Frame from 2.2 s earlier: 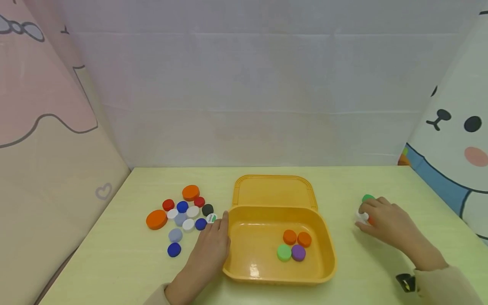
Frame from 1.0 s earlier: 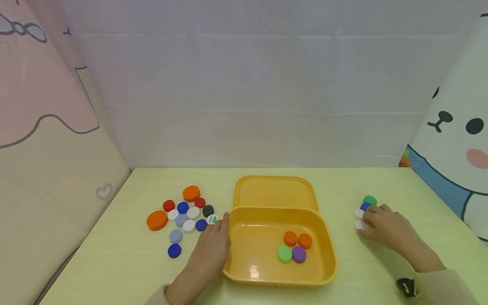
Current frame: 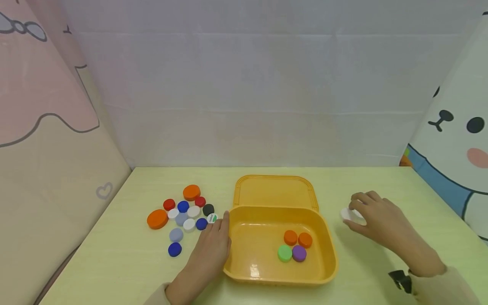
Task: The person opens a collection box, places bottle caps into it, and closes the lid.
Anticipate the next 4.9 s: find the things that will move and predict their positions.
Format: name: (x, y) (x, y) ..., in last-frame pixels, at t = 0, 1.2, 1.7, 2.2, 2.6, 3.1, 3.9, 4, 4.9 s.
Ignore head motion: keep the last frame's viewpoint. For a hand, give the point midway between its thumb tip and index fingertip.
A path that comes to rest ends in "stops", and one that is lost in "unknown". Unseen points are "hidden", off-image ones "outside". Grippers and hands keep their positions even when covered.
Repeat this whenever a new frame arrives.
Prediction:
small white bottle cap: (346, 213) (283, 230) (277, 236) stops
right hand: (347, 218) (282, 233) (276, 238) (278, 240) (281, 234) (301, 217) (347, 211) (349, 212) (358, 215)

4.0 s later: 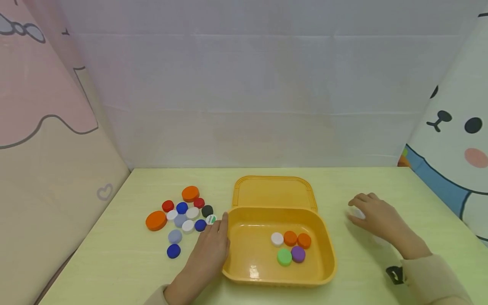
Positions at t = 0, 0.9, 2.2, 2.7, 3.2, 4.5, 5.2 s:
small white bottle cap: (358, 213) (360, 214) (351, 211) (325, 212) (294, 231) (272, 254) (272, 254)
right hand: (348, 212) (357, 215) (350, 214) (325, 214) (293, 231) (272, 255) (295, 229)

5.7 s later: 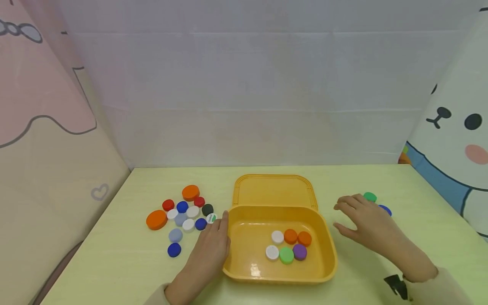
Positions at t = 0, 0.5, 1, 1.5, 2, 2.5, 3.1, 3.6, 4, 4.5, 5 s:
large translucent white bottle cap: (380, 236) (380, 236) (380, 236) (380, 235) (379, 233) (363, 225) (323, 229) (301, 250) (299, 258) (302, 267) (302, 268)
right hand: (335, 219) (368, 229) (379, 238) (381, 241) (379, 238) (364, 230) (325, 233) (301, 252) (298, 260) (299, 264) (302, 249)

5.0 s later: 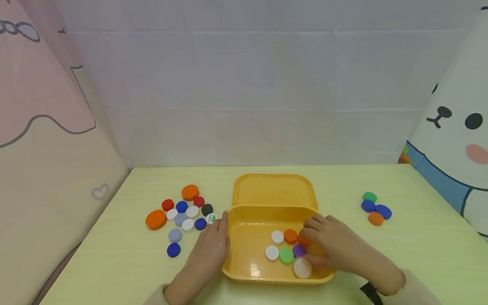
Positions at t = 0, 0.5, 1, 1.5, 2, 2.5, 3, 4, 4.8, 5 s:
orange bottle cap: (376, 219) (376, 219) (376, 219) (376, 219) (375, 218) (374, 220) (371, 218) (320, 214) (286, 239) (285, 241)
right hand: (302, 249) (323, 224) (353, 214) (372, 217) (377, 223) (376, 225) (374, 222) (322, 217) (286, 241) (285, 241)

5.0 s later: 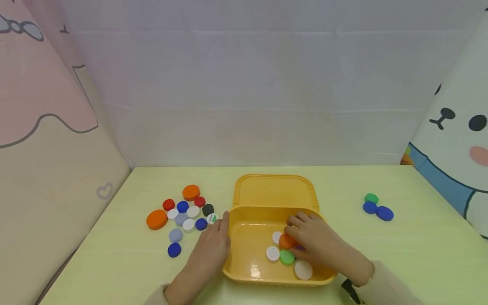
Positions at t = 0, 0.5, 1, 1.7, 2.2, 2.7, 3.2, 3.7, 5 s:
right hand: (286, 242) (288, 241) (301, 228) (346, 210) (375, 210) (390, 217) (390, 220) (388, 217) (386, 218)

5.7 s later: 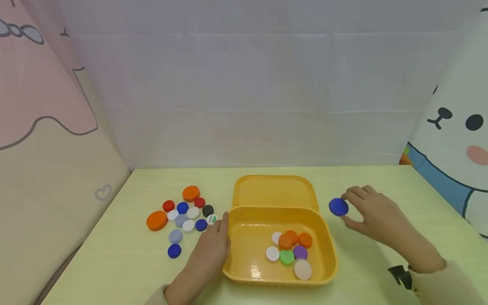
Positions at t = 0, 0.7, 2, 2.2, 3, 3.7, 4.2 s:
large blue bottle cap: (339, 207) (301, 229) (293, 229) stops
right hand: (342, 210) (303, 231) (301, 234) (301, 231) (330, 203) (360, 205) (369, 209)

